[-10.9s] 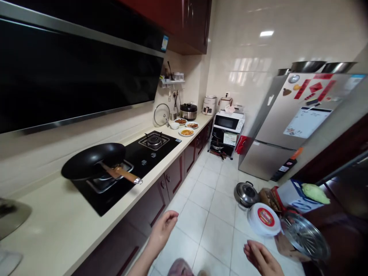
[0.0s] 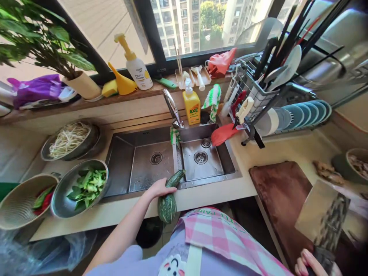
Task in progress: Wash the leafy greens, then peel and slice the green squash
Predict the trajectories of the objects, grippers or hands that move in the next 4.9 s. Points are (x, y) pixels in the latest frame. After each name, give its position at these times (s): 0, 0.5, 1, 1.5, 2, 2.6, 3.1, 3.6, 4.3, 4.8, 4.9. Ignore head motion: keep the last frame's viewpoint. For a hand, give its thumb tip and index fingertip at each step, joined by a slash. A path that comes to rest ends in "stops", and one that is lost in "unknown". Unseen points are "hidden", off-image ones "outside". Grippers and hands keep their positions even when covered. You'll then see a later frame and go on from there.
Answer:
green striped squash: (169, 199) (200, 177) (246, 178) (242, 178) (234, 177) (268, 177) (277, 179) (277, 179) (275, 175) stops
black-handled steel cleaver: hidden (323, 225) (331, 234) (309, 217) (299, 213) (334, 229) (294, 210) (291, 206) (292, 201) (295, 202) (291, 199)
left hand: (176, 189)/(169, 185) (195, 174)/(192, 171) (237, 178)/(235, 176) (235, 183)/(225, 171) (230, 180)/(223, 175) (260, 175)/(254, 174) (268, 179)/(261, 178) (268, 178)/(263, 181) (263, 189)/(264, 174) stops

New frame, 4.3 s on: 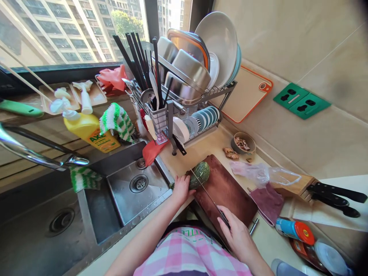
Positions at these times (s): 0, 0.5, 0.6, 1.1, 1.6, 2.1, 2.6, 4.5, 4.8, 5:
green striped squash: (197, 176) (198, 176) (198, 176) (198, 175) (201, 170) (201, 170) (206, 167) hidden outside outside
narrow squash stem piece: hidden hidden hidden hidden (186, 188) (183, 160) (176, 173) stops
black-handled steel cleaver: (208, 195) (205, 192) (201, 190) (192, 182) (213, 197) (255, 209) (268, 206) hidden hidden hidden
left hand: (194, 192)/(192, 178) (194, 193)/(192, 179) (194, 193)/(192, 178) (193, 192)/(192, 178) (189, 197)/(184, 183) (184, 164)/(178, 161) (209, 174)/(196, 164) unknown
right hand: (221, 219)/(217, 209) (225, 218)/(221, 210) (223, 216)/(219, 210) (212, 204)/(211, 201) (217, 216)/(214, 206) (239, 230)/(240, 222) (238, 229)/(238, 221) outside (52, 264)/(34, 263) (41, 266)/(31, 261)

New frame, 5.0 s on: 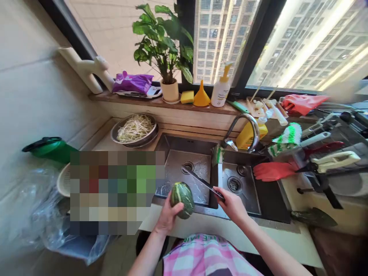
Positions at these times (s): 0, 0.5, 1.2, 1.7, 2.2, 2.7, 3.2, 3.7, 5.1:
green striped squash: (182, 199) (197, 193) (179, 182) (202, 189) (215, 189) (215, 193) (241, 167) (237, 164) (250, 163)
black-handled steel cleaver: (200, 182) (230, 200) (276, 242) outside outside hidden hidden hidden hidden
left hand: (180, 205)/(178, 189) (193, 190)/(197, 183) (168, 178)/(185, 173) (188, 184)/(203, 180) (205, 185)/(214, 180) (208, 190)/(211, 187) (236, 160)/(232, 160) (235, 161)/(228, 159) (245, 158)/(242, 156)
right hand: (217, 197)/(212, 188) (220, 202)/(213, 193) (255, 236)/(258, 226) unknown

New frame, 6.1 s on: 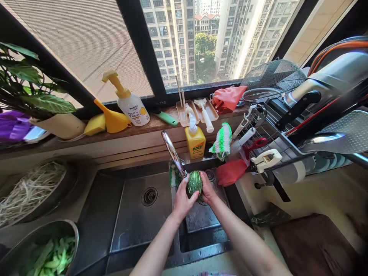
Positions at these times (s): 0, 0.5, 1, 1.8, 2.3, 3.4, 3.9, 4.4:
green striped squash: (194, 185) (191, 191) (190, 191) (191, 191) (191, 194) (188, 206) (187, 212) (190, 220)
red vegetable peeler: (256, 144) (256, 144) (256, 144) (256, 144) (256, 144) hidden (243, 150) (233, 191)
left hand: (198, 192)/(192, 177) (184, 187)/(186, 180) (186, 187)/(187, 179) (185, 181)/(189, 177) unknown
right hand: (201, 172)/(197, 172) (192, 183)/(188, 174) (190, 179)/(187, 175) (195, 179)/(191, 176) (193, 179)/(191, 177) (247, 148)/(246, 153) (250, 149)/(251, 149) (242, 191)/(240, 187)

